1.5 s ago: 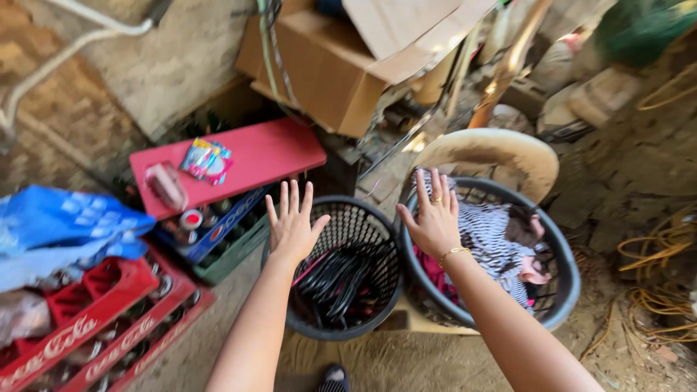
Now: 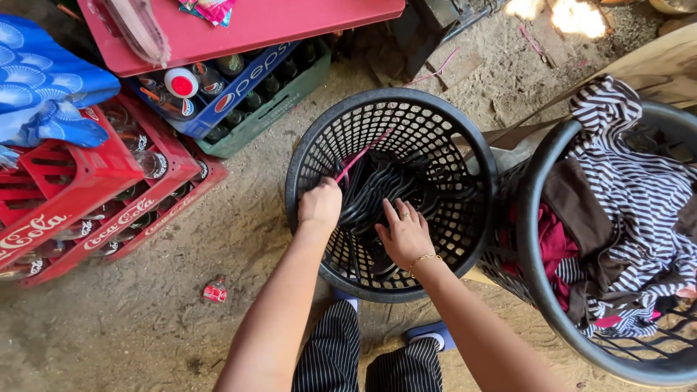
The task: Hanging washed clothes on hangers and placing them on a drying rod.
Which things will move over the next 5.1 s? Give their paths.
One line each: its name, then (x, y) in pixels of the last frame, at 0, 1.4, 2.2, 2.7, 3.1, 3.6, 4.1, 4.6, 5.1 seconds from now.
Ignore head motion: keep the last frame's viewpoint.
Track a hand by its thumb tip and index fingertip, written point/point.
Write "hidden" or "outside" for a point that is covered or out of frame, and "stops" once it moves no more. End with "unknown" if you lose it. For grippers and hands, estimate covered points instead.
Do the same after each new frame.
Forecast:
red plastic hanger: (351, 167) (376, 203) (345, 208) (354, 223) (372, 237) (386, 251) (316, 228) (317, 244) (319, 246)
left hand: (327, 191)/(322, 183) (361, 175)/(350, 157) (334, 186)/(339, 180) (341, 194)/(339, 182) (351, 214)/(353, 205) (366, 224)/(367, 211) (317, 206)/(323, 198) (321, 213)/(321, 208) (321, 204)/(319, 199)
right hand: (376, 227)/(385, 202) (388, 213)/(383, 209) (346, 219)/(343, 209) (362, 257)/(358, 235) (394, 261)/(384, 245) (392, 271)/(393, 251) (366, 238)/(360, 232) (322, 236)/(328, 224) (327, 224)/(336, 216)

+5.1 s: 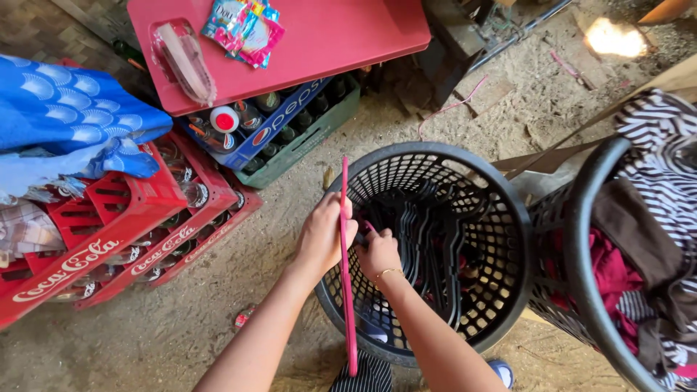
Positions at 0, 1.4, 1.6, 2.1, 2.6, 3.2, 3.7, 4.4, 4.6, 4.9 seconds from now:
red plastic hanger: (347, 267) outside outside outside outside outside outside outside outside outside
brown and white striped top: (659, 207) (659, 207) (659, 207) (636, 202) outside outside outside outside outside outside
left hand: (349, 224)/(347, 218) outside outside (696, 333)/(665, 298) outside outside outside outside outside outside
right hand: (356, 248)/(365, 241) outside outside outside outside outside outside outside outside outside

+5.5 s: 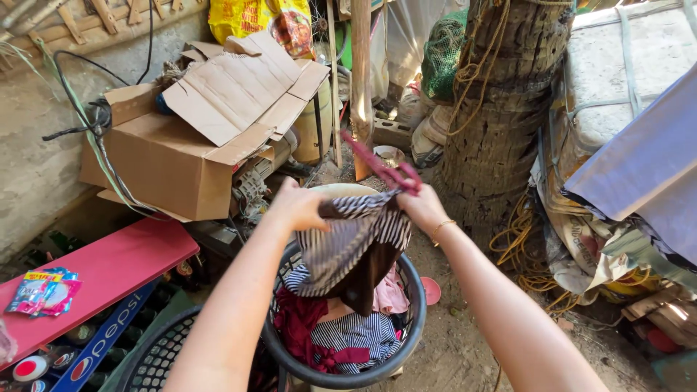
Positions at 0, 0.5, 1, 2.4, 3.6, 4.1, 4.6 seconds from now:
red plastic hanger: (387, 174) (381, 256) (374, 287) (368, 255) (330, 221) (305, 192) (303, 206)
brown and white striped top: (348, 245) (334, 280) (339, 304) (352, 299) (343, 286) (340, 273) (337, 278)
left hand: (323, 217)/(317, 205) (300, 301)/(304, 297) (308, 320)/(299, 309) (337, 236)/(336, 237) (287, 230)/(276, 224) (254, 210)/(249, 214) (253, 221)/(247, 223)
right hand: (405, 195)/(400, 185) (397, 281)/(389, 265) (386, 310)/(380, 300) (380, 236)/(381, 237) (387, 278)/(384, 270) (404, 265)/(407, 262) (381, 257)/(386, 254)

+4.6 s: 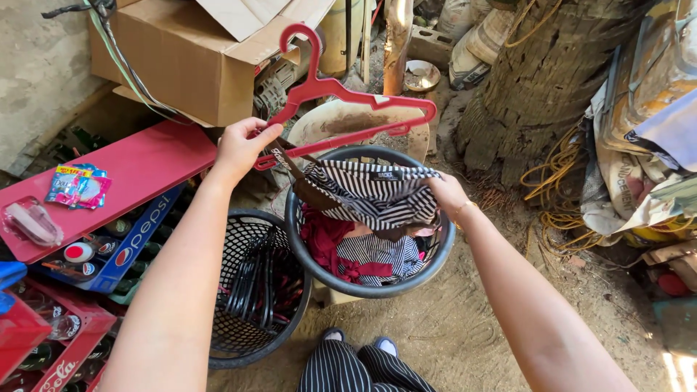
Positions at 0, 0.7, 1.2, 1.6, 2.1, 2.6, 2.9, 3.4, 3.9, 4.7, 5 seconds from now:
red plastic hanger: (338, 114) (332, 147) (336, 167) (351, 167) (351, 166) (368, 147) (373, 140) (381, 136) (423, 102) outside outside
brown and white striped top: (368, 196) (359, 209) (355, 206) (357, 205) (360, 204) (368, 204) (367, 200) (371, 200) (391, 185) (573, 181) (681, 176)
left hand: (282, 127)/(275, 129) (285, 151)/(275, 150) (295, 166)/(285, 163) (316, 166)/(305, 162) (312, 166)/(304, 163) (329, 153)/(320, 151) (335, 145)/(326, 140) (322, 121)/(317, 123) (405, 84)/(401, 82) outside outside
right hand: (414, 179)/(419, 177) (428, 205)/(433, 205) (410, 174)/(409, 163) (407, 163)/(401, 162) (420, 155)/(423, 147) (426, 141)/(422, 132) (410, 132)/(411, 123) (402, 134)/(404, 137) (452, 95)/(455, 91) outside outside

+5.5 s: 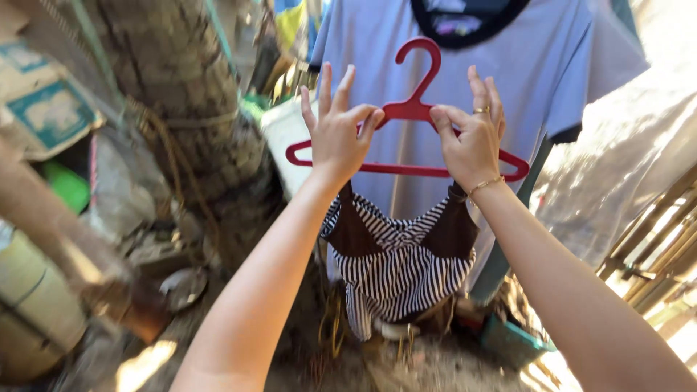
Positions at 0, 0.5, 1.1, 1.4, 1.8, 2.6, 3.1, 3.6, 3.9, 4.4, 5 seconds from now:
red plastic hanger: (407, 133) (447, 42) outside outside outside outside outside outside outside stops
brown and white striped top: (397, 261) (423, 194) (433, 142) (417, 149) (421, 141) (421, 155) (419, 159) (423, 158) (419, 158) (413, 157) (407, 153)
left hand: (383, 112)/(380, 121) (423, 22)/(420, 25) outside outside outside (373, 2)/(367, 10) outside outside (367, 60)/(349, 50) (348, 85)/(329, 91) (342, 103)/(326, 101)
right hand: (434, 111)/(429, 110) (474, 21)/(475, 18) outside outside outside outside/(530, 1) (521, 3)/(529, 4) outside/(538, 2) (512, 43)/(547, 45) (493, 104)/(509, 119) (484, 131)/(508, 115)

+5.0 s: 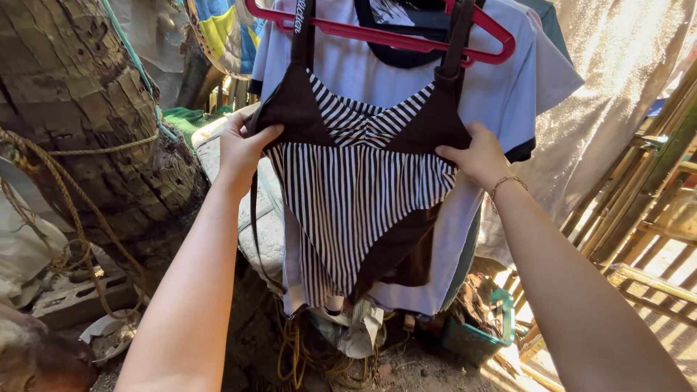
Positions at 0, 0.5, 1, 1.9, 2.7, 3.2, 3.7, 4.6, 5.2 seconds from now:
brown and white striped top: (359, 180) (359, 183) (374, 195) (369, 191) (362, 195) (368, 198) (375, 195) (374, 199) (374, 210)
left hand: (282, 127)/(262, 125) (267, 99)/(250, 104) (292, 171)/(282, 172) (281, 217)/(283, 218) (272, 230)/(271, 227) (260, 232)/(259, 235) (304, 273)/(298, 270) (286, 279)/(275, 280) (328, 335)/(305, 281)
right hand: (437, 152)/(459, 134) (457, 154)/(467, 153) (464, 181)/(477, 168) (450, 226)/(460, 218) (428, 261)/(445, 240) (456, 275)/(468, 271) (439, 279)/(446, 266) (445, 288)/(454, 286) (422, 322)/(441, 281)

